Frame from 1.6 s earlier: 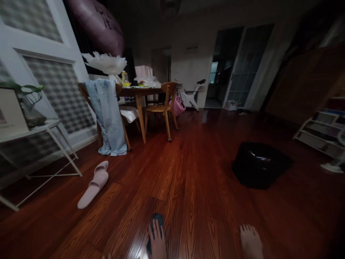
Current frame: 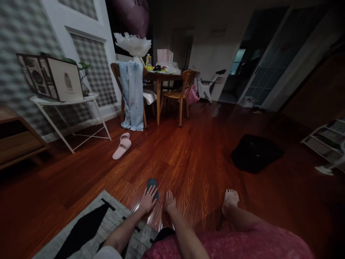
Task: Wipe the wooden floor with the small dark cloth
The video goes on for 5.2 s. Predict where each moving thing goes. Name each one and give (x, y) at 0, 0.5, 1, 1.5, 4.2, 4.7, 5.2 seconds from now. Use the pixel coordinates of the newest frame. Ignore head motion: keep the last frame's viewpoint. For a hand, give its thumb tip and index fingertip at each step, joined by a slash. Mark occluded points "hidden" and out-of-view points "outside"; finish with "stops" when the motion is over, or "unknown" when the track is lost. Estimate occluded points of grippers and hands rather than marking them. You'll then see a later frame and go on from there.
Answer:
small dark blue-gray cloth: (153, 190) (117, 185) (115, 174) (133, 166) hidden hidden (172, 170)
left hand: (155, 199)/(157, 188) (130, 187)/(123, 181) (122, 173)/(115, 172) (140, 172)/(137, 166) unknown
right hand: (162, 203)/(165, 193) (166, 208)/(168, 202) (205, 191)/(206, 182) (178, 198)/(183, 190) unknown

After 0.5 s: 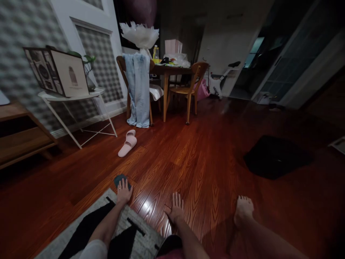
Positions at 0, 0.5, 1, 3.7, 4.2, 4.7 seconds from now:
small dark blue-gray cloth: (122, 183) (120, 172) (138, 164) hidden hidden (179, 170)
left hand: (135, 185)/(128, 179) (127, 171)/(120, 169) (145, 170)/(142, 164) unknown
right hand: (171, 209)/(174, 203) (214, 196)/(215, 186) (184, 200)/(190, 192) unknown

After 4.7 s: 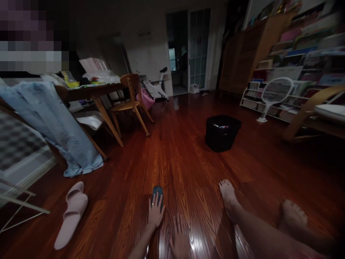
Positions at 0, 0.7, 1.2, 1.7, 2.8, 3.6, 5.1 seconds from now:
small dark blue-gray cloth: (157, 199) (161, 206) (161, 204) (178, 195) (167, 204) (186, 181) (152, 193)
left hand: (163, 205)/(161, 195) (162, 226)/(159, 218) (149, 237)/(143, 229) unknown
right hand: (186, 205)/(188, 199) (171, 207)/(173, 200) (160, 214)/(158, 203) (169, 205)/(172, 193) (160, 217)/(160, 205) (181, 185)/(183, 180) (153, 205)/(149, 196)

